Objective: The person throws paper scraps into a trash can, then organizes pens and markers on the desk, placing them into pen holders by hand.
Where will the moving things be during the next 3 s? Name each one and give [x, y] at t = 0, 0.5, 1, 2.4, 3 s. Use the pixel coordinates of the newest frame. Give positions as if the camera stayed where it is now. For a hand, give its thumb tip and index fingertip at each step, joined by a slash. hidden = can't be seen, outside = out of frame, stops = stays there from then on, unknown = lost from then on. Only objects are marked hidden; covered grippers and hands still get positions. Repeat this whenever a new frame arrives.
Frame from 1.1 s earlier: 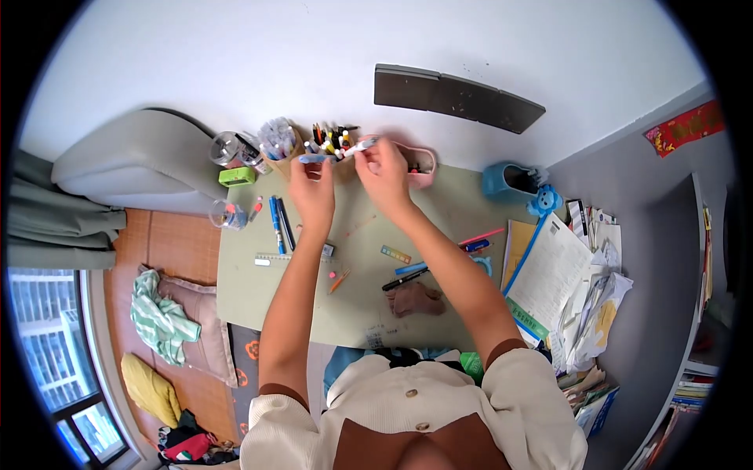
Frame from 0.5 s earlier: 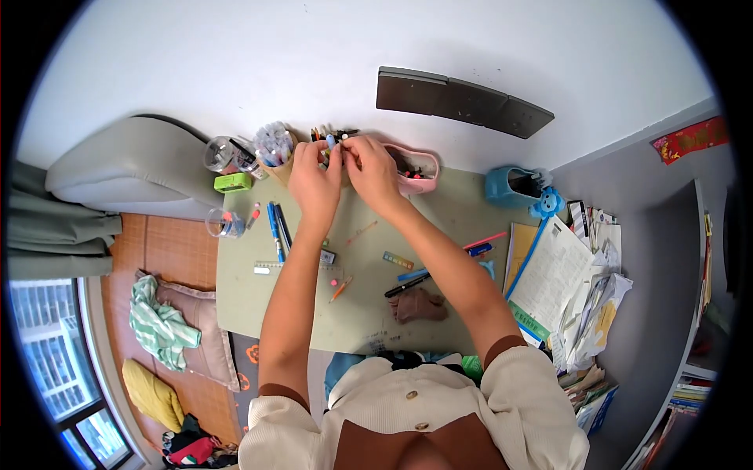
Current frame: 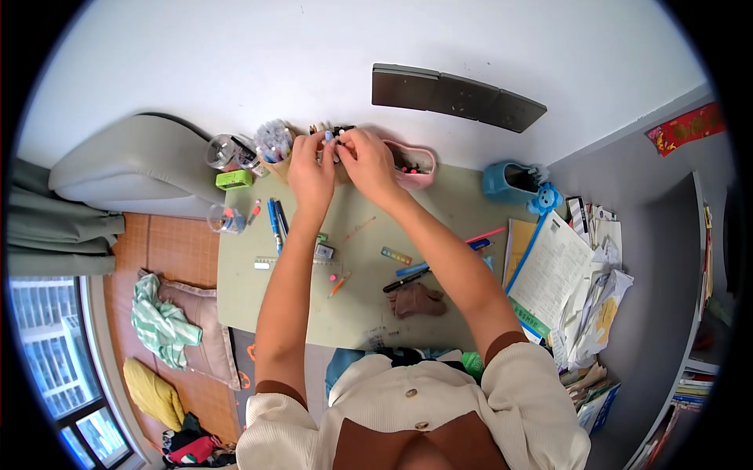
pink pen: [484, 235] [484, 235] [470, 244] [450, 216] [341, 145]
light blue pen with dark cap: [412, 269] [412, 269] [412, 269] [409, 241] [314, 152]
left hand: [331, 143]/[323, 135] [335, 147]/[327, 141] [416, 251]/[417, 242] [405, 255]/[402, 245] [325, 163]/[315, 158]
right hand: [341, 148]/[345, 140] [342, 147]/[343, 139] [477, 234]/[474, 225] [449, 226]/[451, 218] [340, 146]/[345, 139]

